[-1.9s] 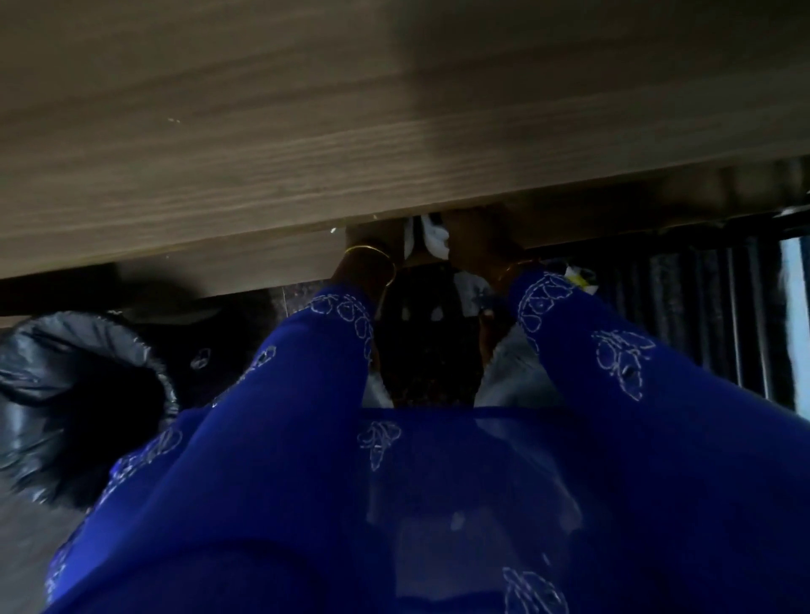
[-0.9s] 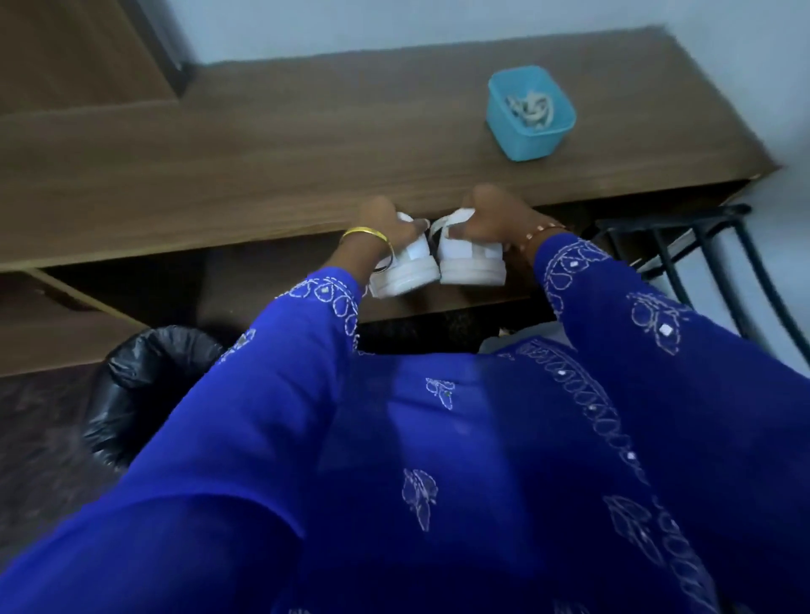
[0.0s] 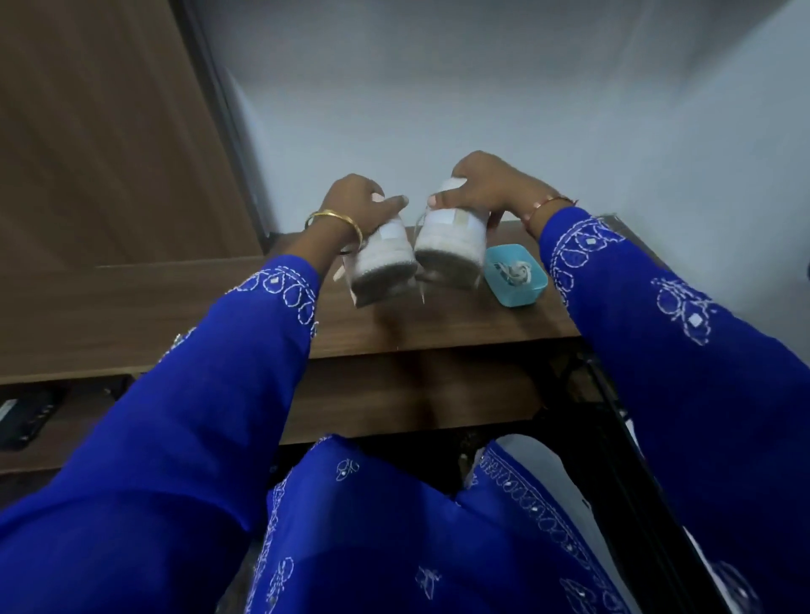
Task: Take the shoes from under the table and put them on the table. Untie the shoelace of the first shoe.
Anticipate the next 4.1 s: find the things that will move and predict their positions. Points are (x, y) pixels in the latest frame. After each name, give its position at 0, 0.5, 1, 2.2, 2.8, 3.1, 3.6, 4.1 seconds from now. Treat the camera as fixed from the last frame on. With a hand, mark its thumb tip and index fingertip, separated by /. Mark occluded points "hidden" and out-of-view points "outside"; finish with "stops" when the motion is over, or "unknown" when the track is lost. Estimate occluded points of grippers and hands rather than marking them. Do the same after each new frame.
white sneaker: (378, 253) (387, 258) (386, 269) (388, 293) (392, 306) stops
white sneaker: (452, 238) (434, 250) (434, 255) (439, 275) stops
off-white shoelace: (340, 271) (380, 224) (383, 255) (388, 276) (392, 288) stops
left hand: (405, 197)/(384, 212) (414, 241)/(392, 252) (422, 291)/(395, 299) (378, 282)/(380, 279) (388, 288)/(388, 283) (386, 289)/(383, 289) stops
right hand: (424, 202)/(445, 187) (428, 255)/(435, 244) (426, 285)/(434, 280) (399, 284)/(399, 275) (399, 285)/(399, 288) (398, 286)/(399, 289) (403, 282)/(401, 285) (408, 281)/(404, 280)

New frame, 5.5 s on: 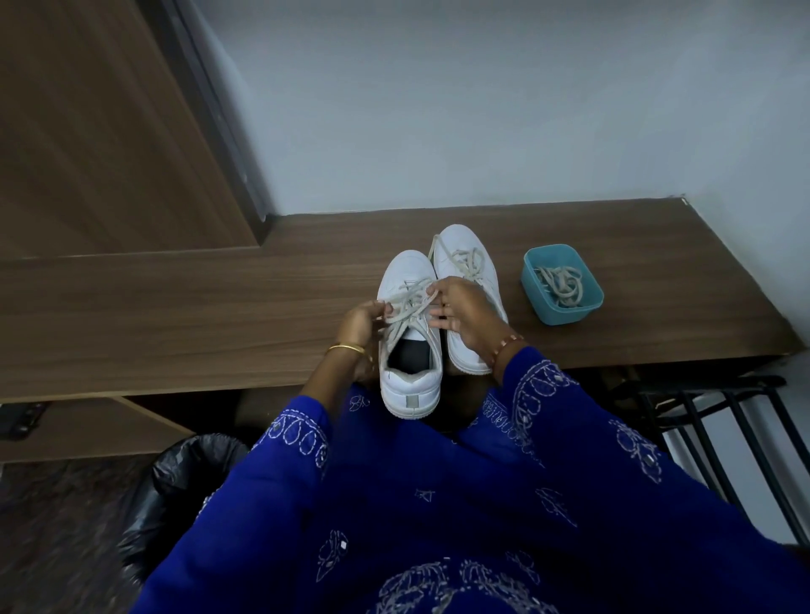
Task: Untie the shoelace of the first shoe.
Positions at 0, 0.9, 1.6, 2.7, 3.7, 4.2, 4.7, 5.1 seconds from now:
off-white shoelace: (409, 308) (409, 309) (411, 312) (410, 315) (405, 281) (408, 302) (410, 310) (411, 309)
left hand: (385, 305)/(390, 312) (373, 298)/(376, 309) (399, 320)/(405, 322) (409, 318)/(409, 318) (326, 219)/(325, 242) (350, 298)/(346, 298) (397, 315)/(405, 309) (400, 310)/(405, 310)
right hand: (431, 290)/(429, 295) (442, 291)/(440, 304) (422, 311)/(419, 316) (426, 316)/(420, 308) (449, 198)/(454, 215) (455, 251)/(456, 272) (424, 313)/(417, 297) (427, 304)/(420, 304)

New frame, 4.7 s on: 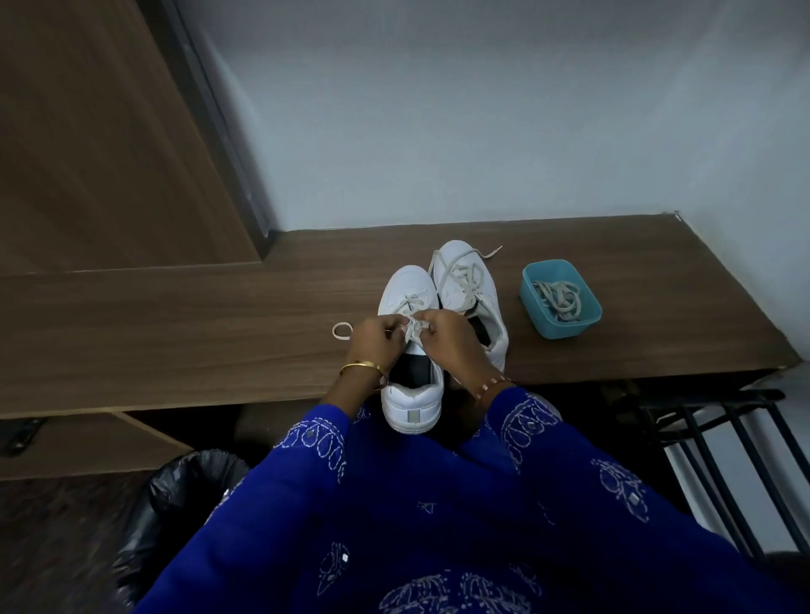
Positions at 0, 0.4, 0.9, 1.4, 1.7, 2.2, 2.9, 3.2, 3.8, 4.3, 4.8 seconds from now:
white sneaker: (410, 347) (410, 347) (411, 346) (411, 347) (408, 351) (413, 365) (409, 358) (415, 354) stops
left hand: (399, 329)/(406, 323) (401, 324)/(406, 324) (388, 327)/(394, 328) (398, 324)/(400, 325) (390, 318)/(386, 324) (390, 332)/(388, 337) (384, 328)/(390, 332) (401, 335)/(396, 337) (408, 335)/(407, 329) (368, 328)/(370, 329) (411, 346)/(414, 326)
right hand: (425, 328)/(417, 311) (428, 318)/(421, 318) (429, 316)/(429, 314) (431, 320)/(425, 316) (432, 317)/(427, 314) (442, 329)/(436, 326) (448, 321)/(442, 316) (423, 330)/(416, 334) (428, 324)/(420, 322) (459, 314)/(452, 319) (436, 323)/(433, 328)

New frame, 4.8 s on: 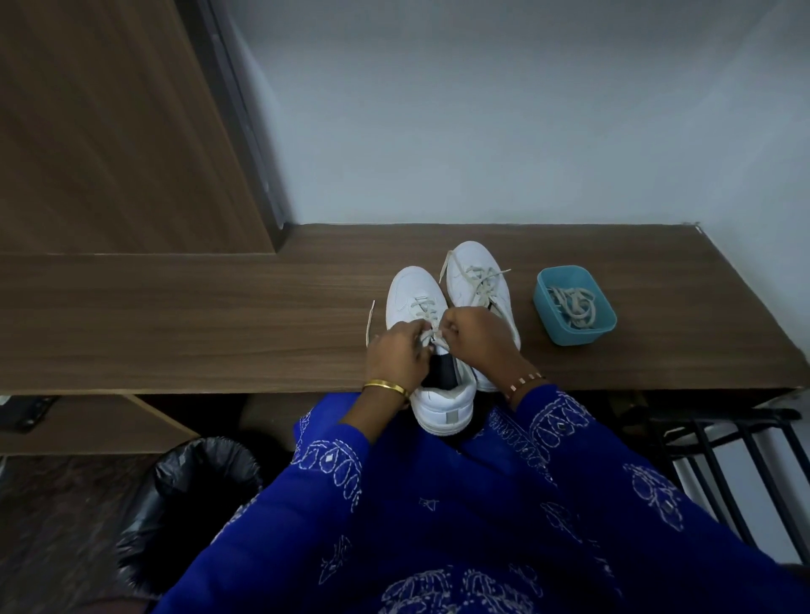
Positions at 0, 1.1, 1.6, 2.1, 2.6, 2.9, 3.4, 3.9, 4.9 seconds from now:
left hand: (423, 346)/(427, 325) (419, 331)/(408, 342) (385, 319)/(392, 341) (420, 342)/(414, 332) (398, 346)/(392, 360) (425, 343)/(416, 336) (418, 342)/(415, 334) (416, 339)/(417, 345) (421, 336)/(419, 336)
right hand: (449, 324)/(446, 329) (443, 323)/(437, 323) (484, 295)/(475, 298) (443, 320)/(437, 320) (512, 277)/(506, 278) (444, 328)/(431, 321) (446, 316)/(440, 321) (490, 283)/(484, 270) (449, 349)/(453, 348)

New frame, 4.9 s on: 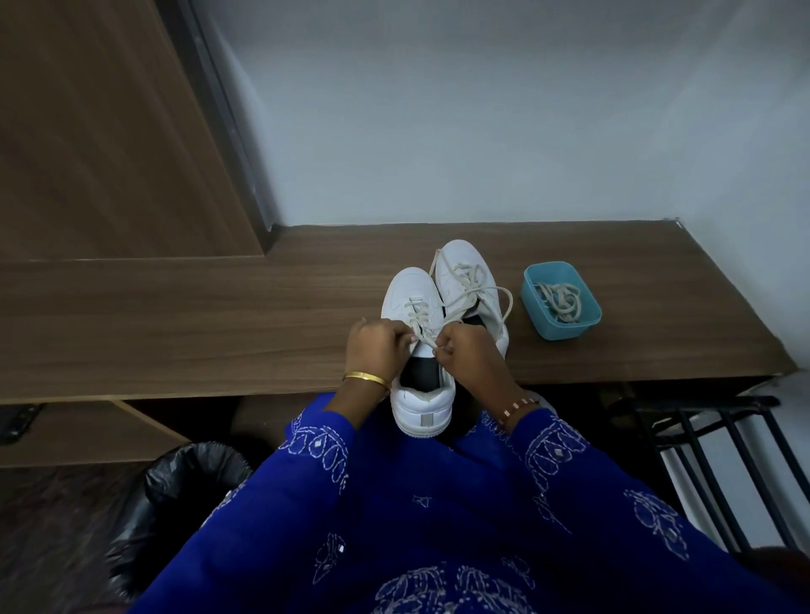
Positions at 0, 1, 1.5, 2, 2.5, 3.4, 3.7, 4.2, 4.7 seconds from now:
left hand: (411, 333)/(408, 333) (415, 351)/(405, 329) (393, 348)/(403, 320) (407, 317)/(413, 316) (407, 318)/(410, 318) (405, 314)/(408, 324) (393, 316)/(396, 320) (402, 321)/(402, 323) (385, 318)/(395, 323)
right hand: (438, 345)/(442, 344) (427, 344)/(430, 331) (447, 339)/(438, 321) (429, 311)/(426, 317) (431, 311)/(425, 308) (440, 308)/(435, 307) (435, 319)/(425, 319) (427, 314)/(419, 309) (466, 286)/(457, 289)

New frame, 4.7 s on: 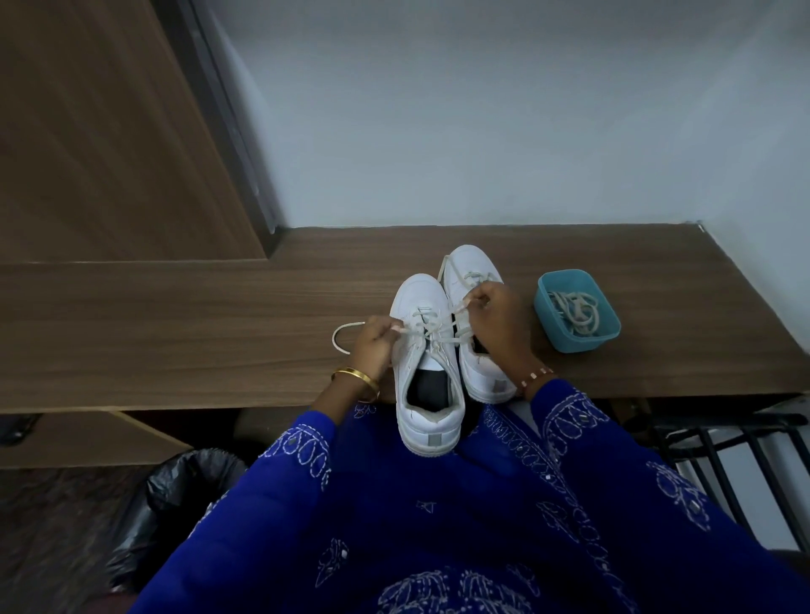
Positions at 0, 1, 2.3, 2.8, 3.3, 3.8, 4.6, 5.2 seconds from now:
left hand: (393, 330)/(403, 336) (369, 325)/(373, 330) (394, 331)/(391, 310) (369, 320)/(378, 326) (410, 331)/(414, 321) (380, 335)/(383, 342) (403, 328)/(400, 337) (403, 335)/(403, 321)
right hand: (478, 298)/(469, 301) (493, 299)/(483, 300) (445, 322)/(440, 310) (496, 292)/(485, 294) (437, 333)/(422, 329) (499, 277)/(490, 280) (428, 362)/(435, 356) (434, 364)/(442, 367)

